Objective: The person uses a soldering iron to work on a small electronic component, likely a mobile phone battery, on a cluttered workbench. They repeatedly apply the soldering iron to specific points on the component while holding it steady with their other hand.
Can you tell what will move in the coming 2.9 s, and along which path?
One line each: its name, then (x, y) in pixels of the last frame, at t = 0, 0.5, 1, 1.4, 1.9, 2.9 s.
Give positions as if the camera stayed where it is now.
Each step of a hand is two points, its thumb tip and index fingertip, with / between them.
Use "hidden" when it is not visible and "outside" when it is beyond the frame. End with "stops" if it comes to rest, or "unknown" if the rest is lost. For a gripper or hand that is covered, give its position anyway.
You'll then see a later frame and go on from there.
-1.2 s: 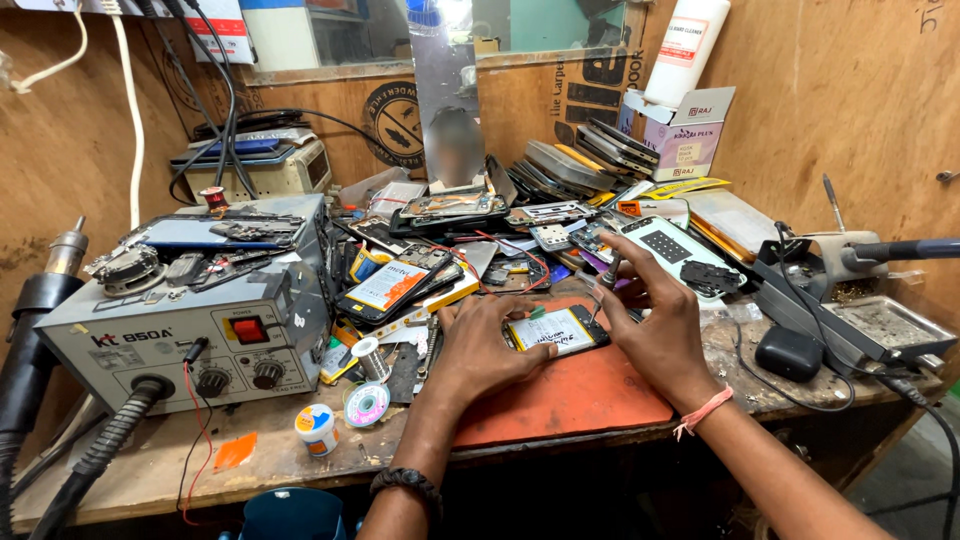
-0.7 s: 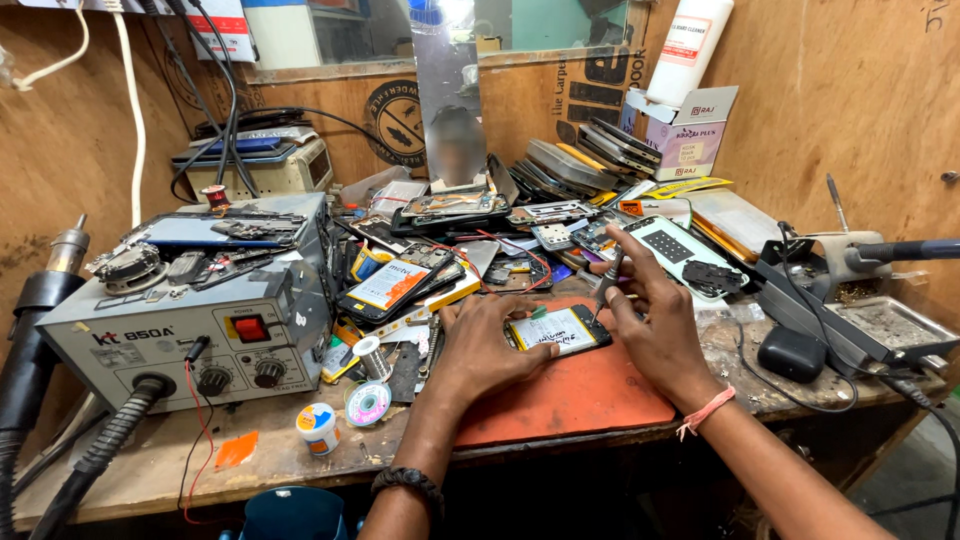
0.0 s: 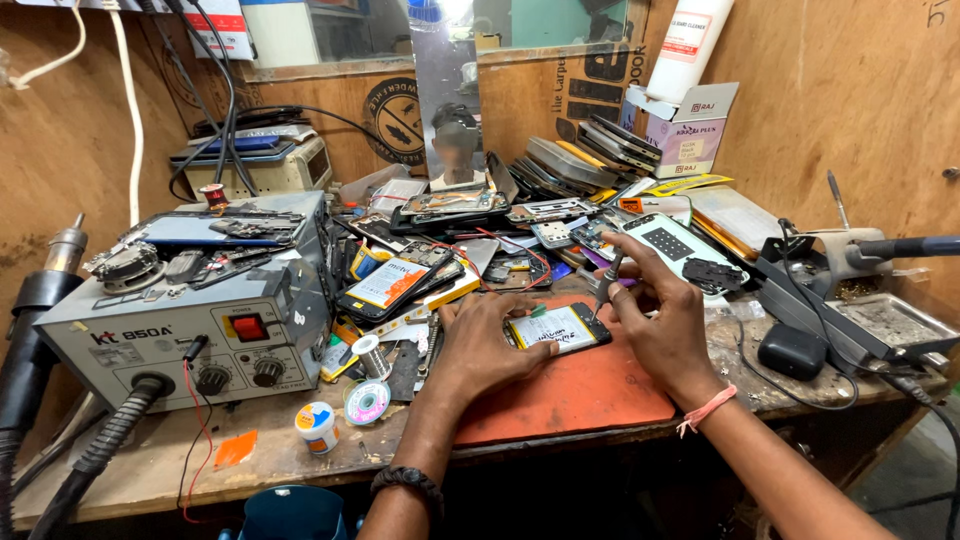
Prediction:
right hand: (612, 285)/(607, 230) (603, 285)/(609, 232) (601, 290)/(608, 234) (600, 290)/(600, 229) (588, 285)/(596, 229) (580, 291)/(592, 233)

